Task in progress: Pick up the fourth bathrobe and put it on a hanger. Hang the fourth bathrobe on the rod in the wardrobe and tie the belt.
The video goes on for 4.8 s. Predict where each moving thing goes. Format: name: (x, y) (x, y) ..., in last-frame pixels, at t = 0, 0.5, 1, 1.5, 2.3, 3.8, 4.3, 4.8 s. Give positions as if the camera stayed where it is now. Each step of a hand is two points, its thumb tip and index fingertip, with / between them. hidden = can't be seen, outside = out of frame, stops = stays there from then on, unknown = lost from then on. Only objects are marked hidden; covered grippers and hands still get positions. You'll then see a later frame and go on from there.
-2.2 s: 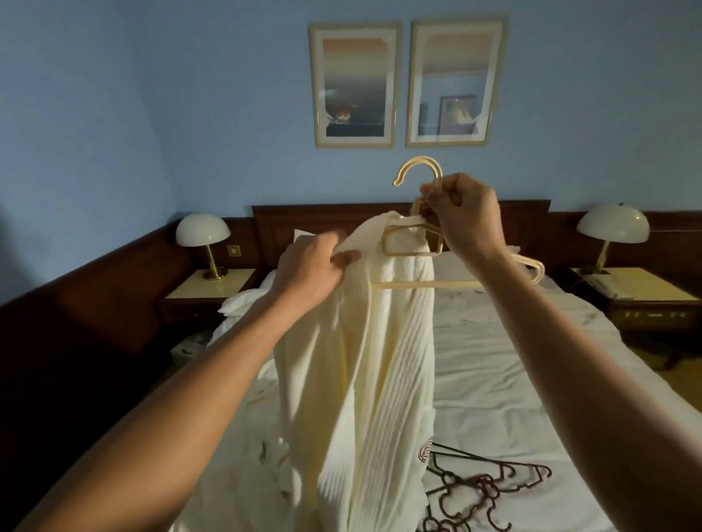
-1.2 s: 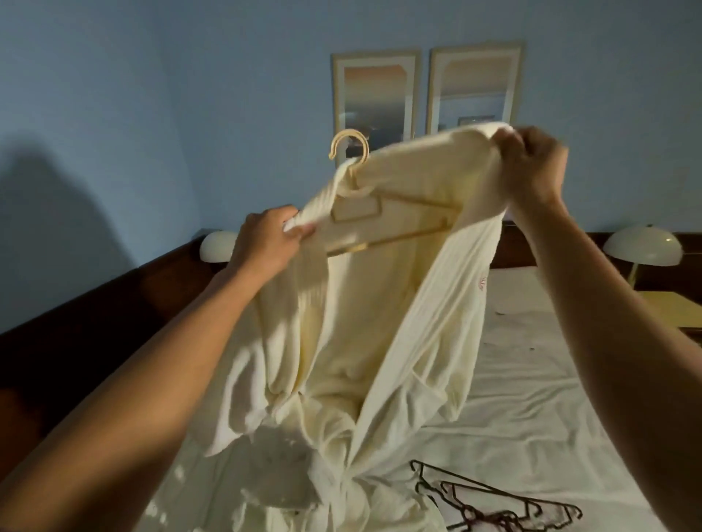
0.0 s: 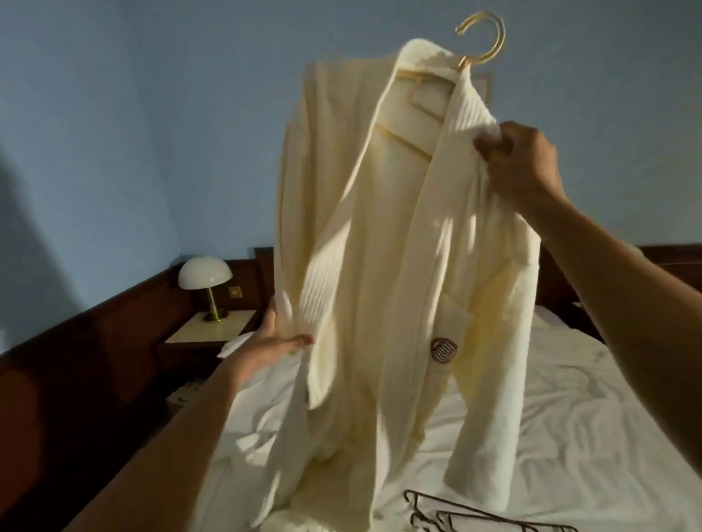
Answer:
cream bathrobe with pocket logo and belt: (395, 296) (473, 319) (314, 373) outside hidden hidden hidden hidden
beige plastic hanger: (437, 99) (496, 155) (395, 289) outside hidden hidden hidden hidden
left hand: (320, 338)/(283, 298) (437, 392)/(431, 373) (245, 323)/(253, 268) unknown
right hand: (485, 142)/(484, 153) (535, 190)/(543, 203) (402, 321)/(405, 323) outside/(30, 450) unknown

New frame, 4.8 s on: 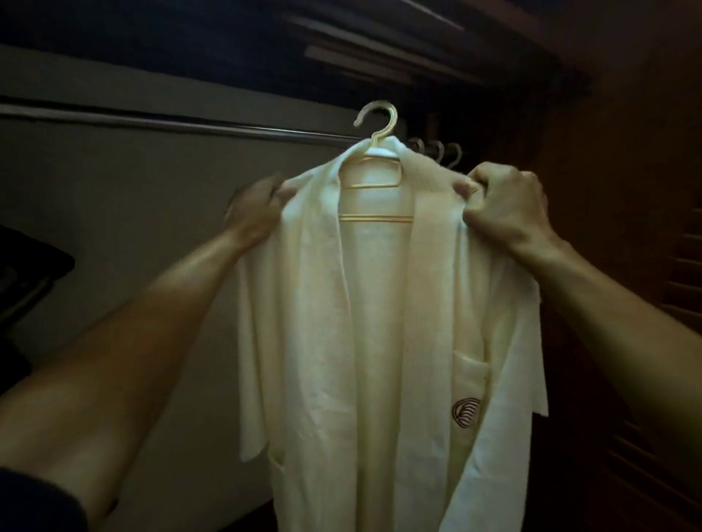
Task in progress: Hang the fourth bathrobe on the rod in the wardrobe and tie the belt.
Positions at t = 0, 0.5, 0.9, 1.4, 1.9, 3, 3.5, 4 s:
cream bathrobe with pocket logo and belt: (378, 356) (379, 302) (374, 300) (369, 303) (373, 305) (373, 307) (366, 312) (360, 307)
beige plastic hanger: (374, 172) (375, 166) (381, 186) (381, 187) (373, 187) (363, 186) (360, 198) (360, 198)
left hand: (292, 184)/(282, 199) (316, 179)/(314, 186) (327, 205)/(321, 204) (318, 228)/(305, 217) (391, 223)/(398, 228) (403, 225)/(398, 220) (362, 316)/(358, 304) (321, 377)/(315, 363)
right hand: (460, 180)/(462, 189) (431, 167)/(438, 174) (422, 191)/(428, 185) (415, 211)/(420, 180) (433, 200)/(436, 208) (461, 241)/(456, 258) (410, 312)/(425, 304) (338, 398)/(337, 371)

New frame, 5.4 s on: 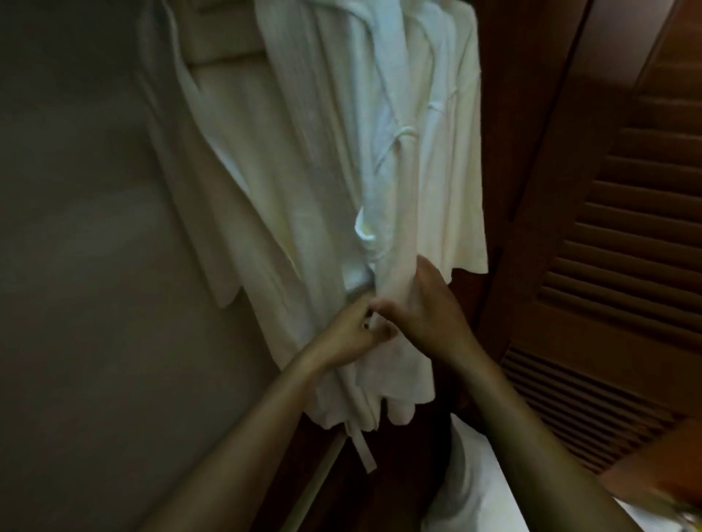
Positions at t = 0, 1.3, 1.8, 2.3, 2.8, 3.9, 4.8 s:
cream bathrobe with pocket logo and belt: (313, 208) (277, 200) (341, 216) (322, 245) (292, 262) (302, 296) (299, 301)
left hand: (393, 326)/(397, 294) (312, 225)/(314, 252) (324, 364)/(321, 339) (246, 396)/(241, 395) (234, 459)/(228, 460) (275, 515)/(288, 494) (335, 443)/(364, 443)

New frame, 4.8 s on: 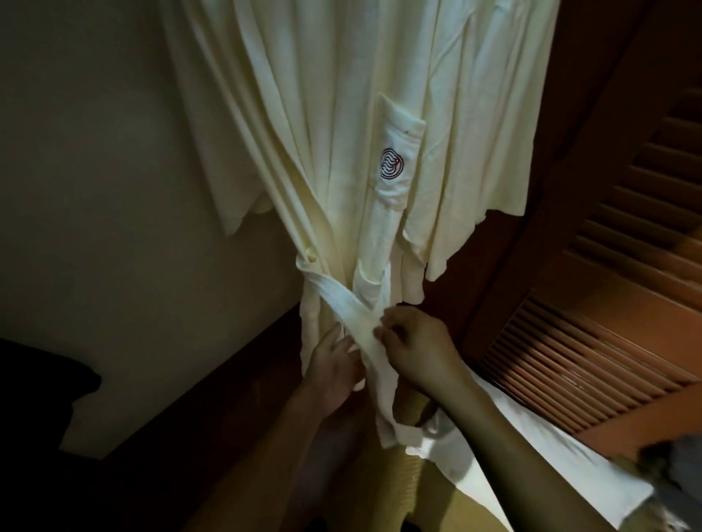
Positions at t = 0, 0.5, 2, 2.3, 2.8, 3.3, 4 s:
cream bathrobe with pocket logo and belt: (335, 192) (332, 181) (333, 181) (324, 177) (315, 179) (324, 176) (320, 180)
left hand: (348, 320)/(373, 329) (345, 302)/(340, 313) (350, 304)/(350, 292) (347, 304)/(343, 285) (330, 309)/(335, 306) (319, 324)/(316, 321) (319, 297)/(322, 286)
right hand: (377, 325)/(376, 328) (385, 341)/(386, 356) (360, 305)/(377, 283) (350, 276)/(356, 302) (339, 288)/(339, 284) (405, 176)/(429, 153) (343, 285)/(352, 278)

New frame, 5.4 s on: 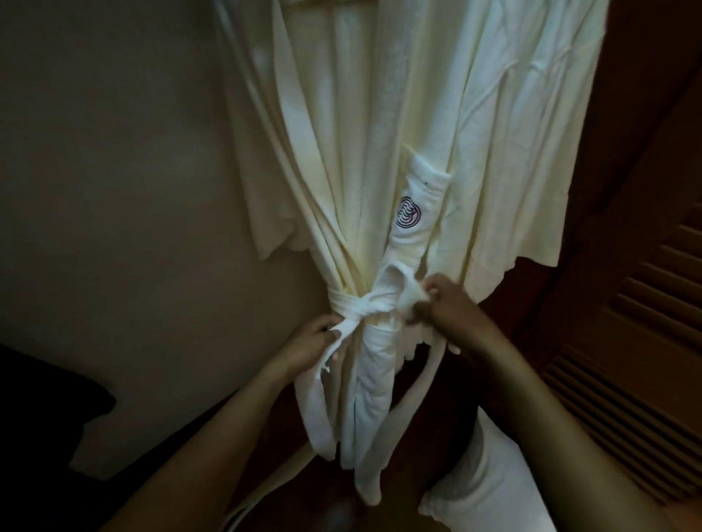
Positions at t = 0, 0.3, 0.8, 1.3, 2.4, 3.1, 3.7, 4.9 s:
cream bathrobe with pocket logo and belt: (362, 219) (341, 226) (341, 213) (351, 234) (350, 185) (360, 161) (345, 132) (355, 120)
left hand: (335, 333)/(345, 331) (335, 353)/(336, 359) (314, 299)/(325, 296) (336, 337)/(338, 340) (282, 199)/(291, 183) outside outside outside
right hand: (408, 313)/(412, 299) (368, 300)/(365, 322) (393, 267)/(397, 289) (376, 335)/(387, 340) (389, 157)/(382, 136) outside outside outside

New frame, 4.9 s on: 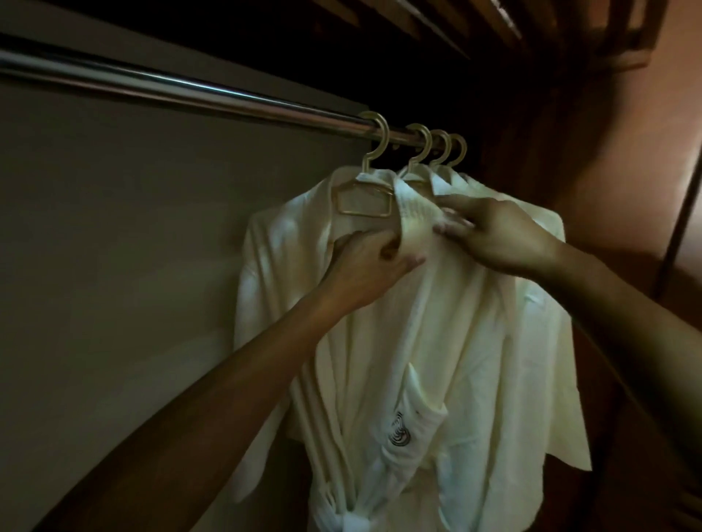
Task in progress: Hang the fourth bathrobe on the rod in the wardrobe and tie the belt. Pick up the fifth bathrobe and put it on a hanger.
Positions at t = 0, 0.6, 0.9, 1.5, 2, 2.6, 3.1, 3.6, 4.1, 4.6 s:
cream bathrobe with pocket logo and belt: (373, 362) (386, 369) (390, 371) (382, 369) (397, 389) (462, 467) hidden hidden hidden hidden
beige plastic hanger: (364, 199) (362, 198) (366, 193) (379, 198) (379, 198) hidden hidden hidden hidden hidden
left hand: (424, 255)/(408, 252) (395, 238)/(380, 264) (369, 213)/(352, 180) (435, 257)/(427, 249) (407, 303)/(407, 273) outside unknown
right hand: (439, 222)/(431, 198) (517, 244)/(507, 260) (464, 230)/(452, 206) (490, 335)/(517, 282) (587, 470)/(580, 445) outside unknown

